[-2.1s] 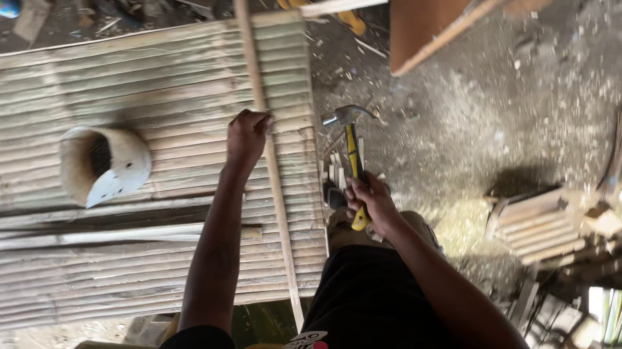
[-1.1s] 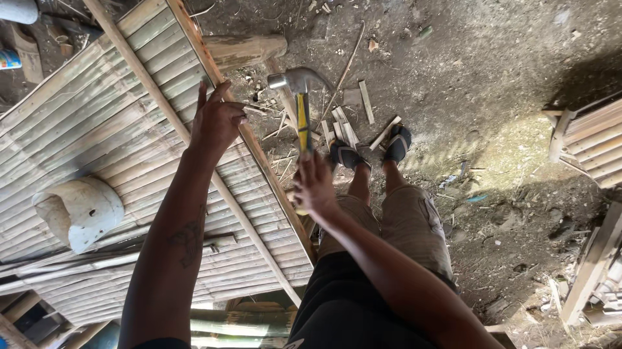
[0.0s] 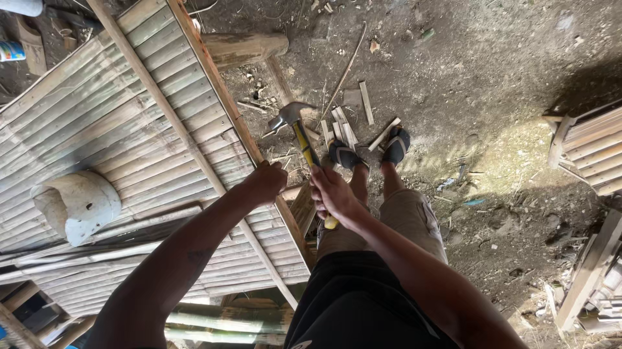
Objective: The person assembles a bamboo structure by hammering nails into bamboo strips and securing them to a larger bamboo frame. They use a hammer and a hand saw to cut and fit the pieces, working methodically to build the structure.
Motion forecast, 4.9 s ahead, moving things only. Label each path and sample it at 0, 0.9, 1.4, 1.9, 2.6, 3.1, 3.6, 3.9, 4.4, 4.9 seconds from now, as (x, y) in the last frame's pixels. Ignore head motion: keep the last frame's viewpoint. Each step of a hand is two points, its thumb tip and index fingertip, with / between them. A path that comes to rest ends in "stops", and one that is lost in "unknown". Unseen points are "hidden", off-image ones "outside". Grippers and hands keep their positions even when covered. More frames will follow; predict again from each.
claw hammer with yellow and black handle: (308, 153) (353, 106) (368, 113) (266, 160) (181, 161) (117, 188) (112, 190) (132, 188) (199, 211) (312, 188)
left hand: (271, 190)/(275, 191) (279, 200)/(272, 190) (276, 195)/(268, 192) (280, 199)/(277, 187) (271, 192)/(267, 175) (98, 188)/(97, 192) (118, 179)/(106, 177) (82, 184)/(80, 184) (50, 207)/(53, 208) (225, 177)/(219, 171)
right hand: (318, 165)/(317, 182) (343, 129)/(336, 152) (363, 123)/(352, 145) (284, 156)/(277, 177) (207, 186)/(206, 165) (131, 193)/(140, 188) (129, 195)/(134, 192) (155, 197)/(139, 183) (223, 232)/(215, 205) (323, 218)/(327, 211)

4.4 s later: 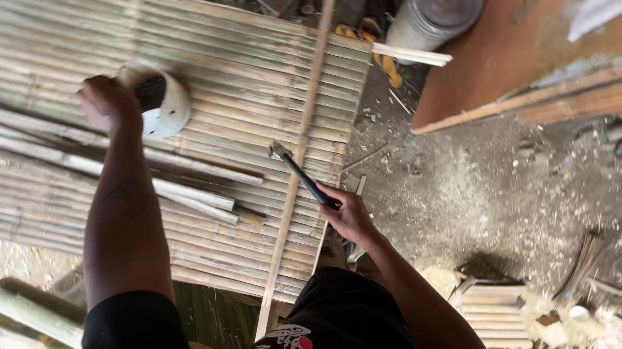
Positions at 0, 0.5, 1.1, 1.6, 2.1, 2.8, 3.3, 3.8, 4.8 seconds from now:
claw hammer with yellow and black handle: (305, 180) (380, 218) (374, 244) (363, 236) (372, 246) (362, 244) (350, 233) (388, 242) (257, 149)
left hand: (113, 83)/(112, 86) (316, 170)/(312, 163) (336, 200)/(338, 202) (328, 200)/(331, 204) (329, 221)/(329, 188) (321, 220)/(319, 187) (327, 222)/(318, 190) (327, 224)/(319, 189) (169, 114)/(166, 109)
right hand: (318, 208)/(319, 184) (379, 244)/(378, 242) (367, 261)/(361, 263) (360, 253)/(350, 262) (368, 257)/(364, 264) (356, 253)/(347, 259) (352, 247)/(344, 259) (369, 255)/(354, 261) (283, 171)/(269, 147)

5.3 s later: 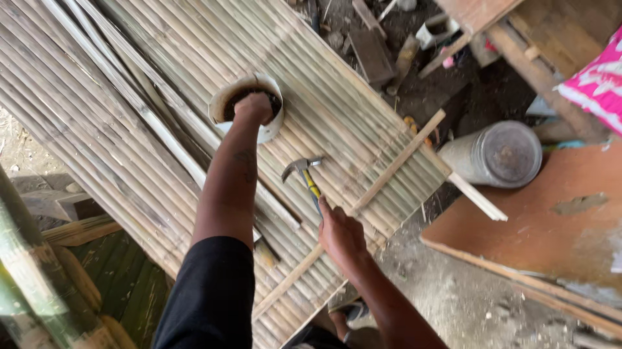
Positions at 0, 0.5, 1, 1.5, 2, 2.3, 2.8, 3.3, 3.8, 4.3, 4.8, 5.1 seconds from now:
claw hammer with yellow and black handle: (314, 189) (328, 199) (357, 334) outside outside outside outside outside outside outside outside outside
thin bamboo edging strip: (319, 293) (319, 293) (319, 293) (319, 293) (319, 293) (319, 293) (319, 293) (311, 286) (315, 280) (312, 282) (310, 275) (310, 276)
left hand: (264, 117)/(261, 107) (262, 139)/(255, 125) (316, 271)/(317, 268) (305, 288)/(308, 288) (304, 311)/(301, 313) (303, 304)/(298, 311) (299, 305)/(300, 312) (260, 348)/outside (258, 344)/outside stops
right hand: (321, 218)/(323, 190) (330, 228)/(335, 206) outside outside outside outside outside outside outside outside outside outside

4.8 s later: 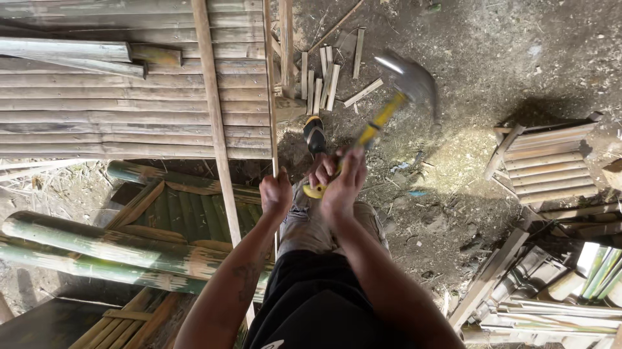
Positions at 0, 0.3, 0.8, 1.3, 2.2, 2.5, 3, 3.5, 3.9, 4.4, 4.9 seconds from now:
claw hammer with yellow and black handle: (371, 131) (331, 130) (365, 139) (297, 138) (264, 77) (161, 16) (143, 2) (150, 5) (208, 33) (319, 158) (324, 185)
left hand: (282, 169)/(283, 191) (284, 169)/(286, 191) (285, 168)/(285, 186) (291, 174)/(284, 179) (241, 129)/(243, 134) outside outside outside outside (263, 110)/(264, 109) (273, 143)/(277, 146)
right hand: (345, 155)/(328, 154) (319, 149)/(309, 165) (351, 157)/(324, 157) (310, 154)/(300, 167) (276, 118)/(285, 104) (200, 53)/(166, 14) (187, 54)/(163, 9) (188, 53)/(161, 12) (232, 79)/(232, 56) (323, 175)/(315, 190) (333, 198)/(326, 214)

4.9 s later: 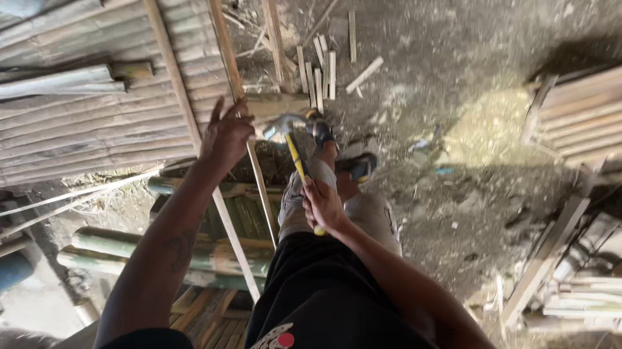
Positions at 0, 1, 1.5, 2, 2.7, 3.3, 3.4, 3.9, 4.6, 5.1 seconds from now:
claw hammer with yellow and black handle: (299, 165) (316, 165) (272, 165) (294, 164) (301, 166) outside outside outside outside outside
long flat tan bamboo strip: (174, 68) (174, 68) (174, 68) (174, 68) (174, 68) (174, 68) (174, 68) (174, 68) (174, 68) (173, 38)
left hand: (248, 132)/(252, 134) (234, 142)/(247, 107) (230, 141)/(245, 108) (233, 140)/(247, 104) (236, 144)/(248, 103) outside outside outside outside outside
right hand: (309, 176)/(307, 193) (313, 184)/(301, 186) (270, 183)/(264, 192) (288, 177)/(283, 193) (303, 175)/(295, 195) outside outside outside outside outside

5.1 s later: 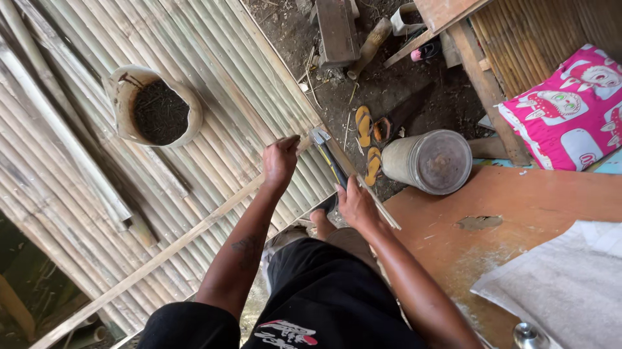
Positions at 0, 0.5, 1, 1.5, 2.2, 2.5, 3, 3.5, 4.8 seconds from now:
claw hammer with yellow and black handle: (335, 167) (351, 156) (361, 160) (352, 166) (342, 158) (337, 173) (323, 240) (292, 221) (290, 216)
long flat tan bamboo strip: (185, 239) (185, 235) (183, 240) (181, 238) (179, 243) (189, 236) (250, 252) (223, 251) (207, 254)
left hand: (297, 141)/(298, 134) (308, 136)/(305, 134) (310, 137)/(309, 134) (309, 138)/(308, 135) (311, 144)/(300, 136) (303, 147)/(300, 135) (352, 208)/(359, 203) (305, 222)/(321, 216) (289, 203)/(290, 191)
right hand: (338, 185)/(351, 177) (355, 176)/(362, 180) (372, 179)/(371, 186) (356, 177)/(356, 180) (351, 178)/(359, 185) (336, 198)/(342, 201) (311, 233)/(313, 230) (283, 214)/(277, 213) (286, 216)/(281, 217)

